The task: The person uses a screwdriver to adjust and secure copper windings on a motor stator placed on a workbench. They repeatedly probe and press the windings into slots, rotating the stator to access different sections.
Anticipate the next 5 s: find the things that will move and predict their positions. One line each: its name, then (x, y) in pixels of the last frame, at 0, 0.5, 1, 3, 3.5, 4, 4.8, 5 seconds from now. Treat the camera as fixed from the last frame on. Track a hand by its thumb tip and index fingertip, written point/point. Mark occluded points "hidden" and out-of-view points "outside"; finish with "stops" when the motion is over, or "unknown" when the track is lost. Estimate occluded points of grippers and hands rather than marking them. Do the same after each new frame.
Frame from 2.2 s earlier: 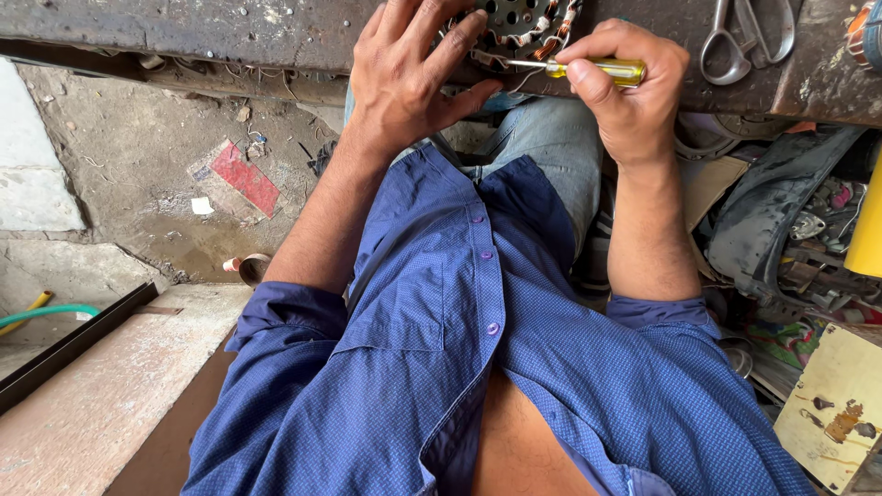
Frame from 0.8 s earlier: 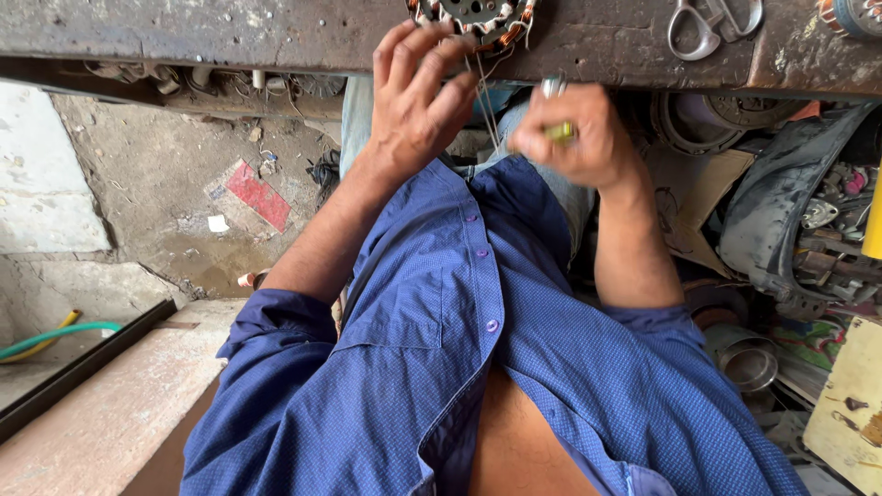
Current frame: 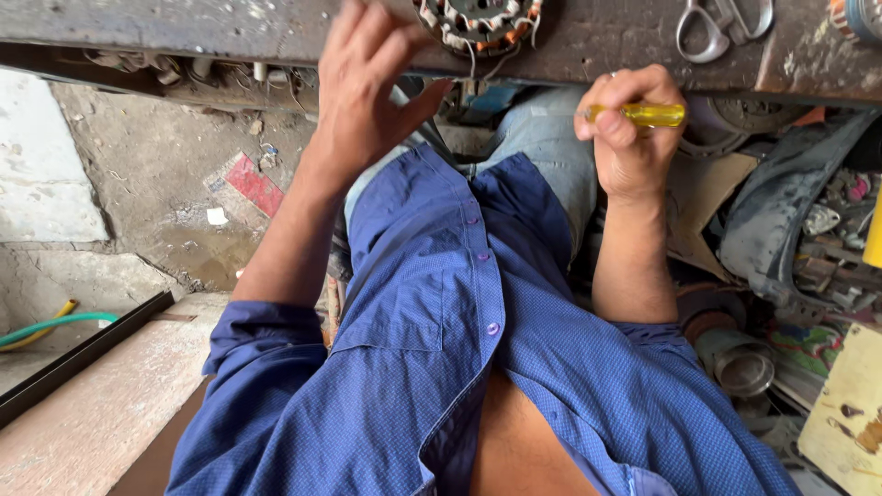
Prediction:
yellow-handled screwdriver: (623, 116) (530, 69) (527, 105) (490, 109) (492, 109) (493, 113) (483, 167) (484, 169)
round motor stator with copper windings: (480, 8) (479, 7) (475, 1) (473, 6) (479, 11) (484, 17) (440, 33) (436, 24)
left hand: (438, 102)/(422, 65) (445, 78)/(434, 1) (442, 76)/(434, 1) (419, 16)/outside unknown
right hand: (603, 120)/(611, 98) (505, 65)/(504, 46) (500, 99)/(493, 88) (467, 104)/(465, 82) (467, 100)/(469, 75) (466, 100)/(467, 75) (453, 152)/(453, 125) (454, 152)/(451, 127)

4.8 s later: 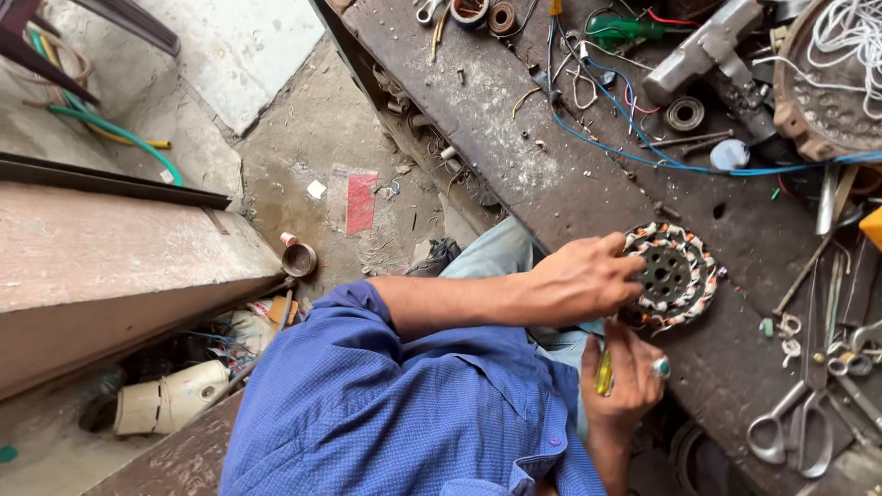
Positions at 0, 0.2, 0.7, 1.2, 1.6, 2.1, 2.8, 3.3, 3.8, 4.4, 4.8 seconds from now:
yellow-handled screwdriver: (605, 364) (605, 365) (603, 379) (589, 377) (633, 391) (623, 386) (637, 376) (642, 386) (641, 387) (636, 384) (634, 382)
round motor stator with copper windings: (663, 274) (664, 269) (659, 279) (645, 305) (647, 311) (656, 311) (670, 305) (676, 301) stops
left hand: (615, 302)/(622, 291) (615, 305)/(622, 294) (613, 312)/(623, 300) (630, 297)/(667, 254) (623, 305)/(661, 261) (632, 304)/(652, 265) (656, 273)/(659, 256) (658, 264)/(644, 256) unknown
right hand: (593, 334)/(611, 321) (593, 334)/(609, 321) (574, 360)/(602, 333) (571, 366)/(596, 345) (613, 376)/(633, 362) (609, 372)/(623, 362) (627, 359)/(645, 352) (639, 395)/(645, 357) (638, 377)/(645, 370) (626, 365)/(639, 370) (623, 365)/(637, 370)

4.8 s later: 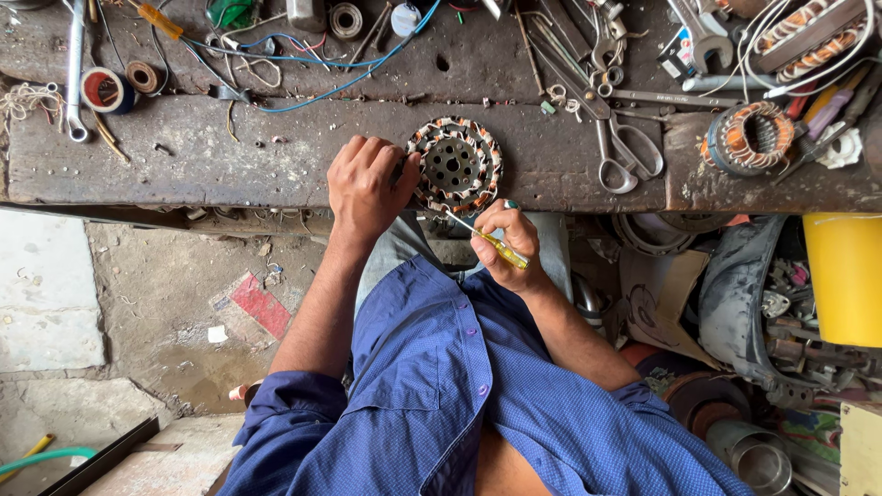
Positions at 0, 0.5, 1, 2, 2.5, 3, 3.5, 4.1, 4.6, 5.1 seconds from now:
yellow-handled screwdriver: (493, 242) (493, 238) (491, 234) (486, 234) (481, 229) (486, 224) (489, 223) (490, 218) stops
right hand: (475, 240)/(488, 232) (475, 241)/(489, 219) (467, 239)/(479, 220) (474, 231)/(476, 214) (468, 226)/(469, 213) (476, 217)/(476, 210) (487, 218)/(484, 213) (490, 213)/(484, 209) stops

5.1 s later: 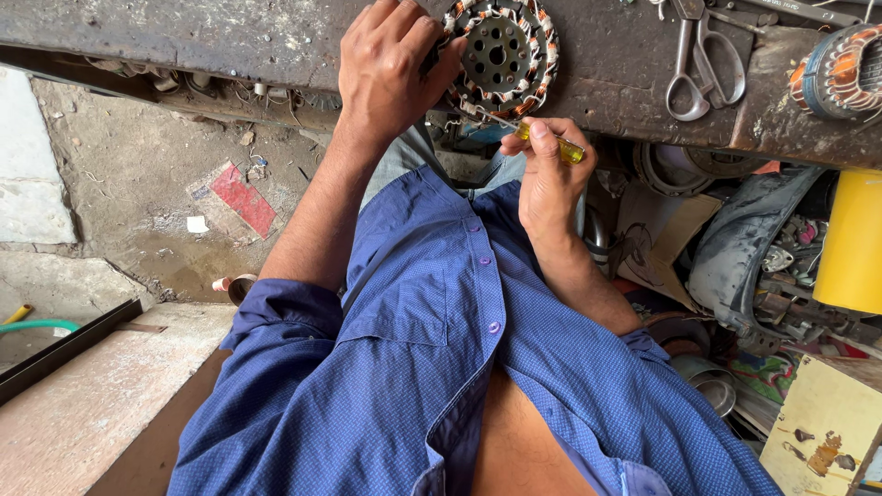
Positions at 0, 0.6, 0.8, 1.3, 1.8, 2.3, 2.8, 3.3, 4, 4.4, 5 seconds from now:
yellow-handled screwdriver: (537, 138) (530, 136) (529, 140) (525, 135) (580, 150) (544, 168) (549, 165) (516, 154) (512, 142) (514, 135) (506, 129)
left hand: (455, 43)/(434, 39) (463, 39)/(439, 31) (465, 42)/(437, 32) (459, 42)/(435, 37) (463, 103)/(466, 92) (472, 104)/(466, 91) (464, 91)/(458, 84) (422, 7)/(400, 13) outside/(403, 9) outside/(404, 5) (456, 72)/(448, 20)
right hand: (542, 128)/(529, 125) (529, 130)/(521, 122) (526, 134)/(516, 120) (535, 147)/(534, 122) (583, 151)/(583, 135) (542, 167)/(538, 154) (546, 172)/(539, 151) (501, 149)/(505, 131) (506, 141)/(508, 125) (508, 132)/(509, 117) (505, 124)/(502, 120)

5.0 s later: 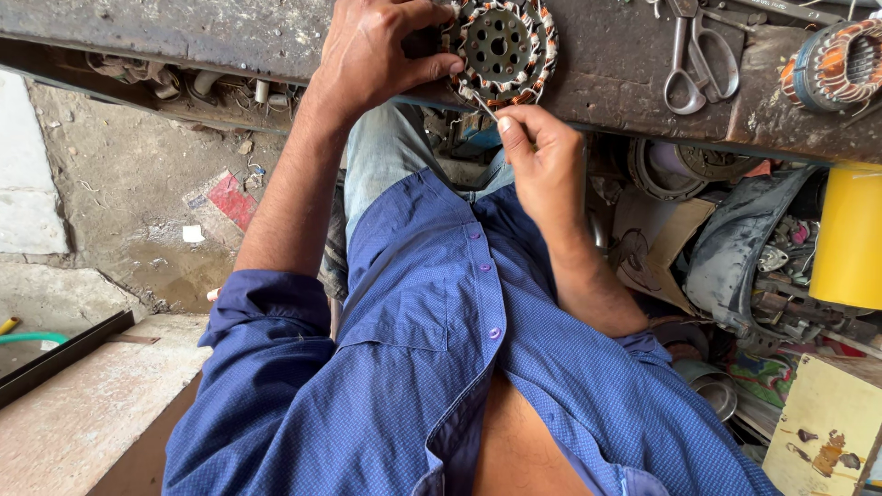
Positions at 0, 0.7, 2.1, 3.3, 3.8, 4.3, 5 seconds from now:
yellow-handled screwdriver: (502, 124) (506, 131) (552, 71) (558, 82) (562, 96) (563, 106) (569, 113)
round motor stator with copper windings: (499, 48) (498, 49) (497, 27) (505, 32) (511, 44) (512, 53) (520, 56)
left hand: (451, 68)/(443, 17) (450, 67)/(442, 15) (466, 95)/(459, 88) (503, 102)/(475, 36) (504, 104)/(479, 53) (493, 97)/(477, 47) outside
right hand: (500, 119)/(497, 115) (498, 129)/(495, 120) (541, 67)/(541, 55) (540, 81)/(545, 58) (542, 97)/(542, 77) (545, 99)/(550, 79) (551, 105)/(557, 89)

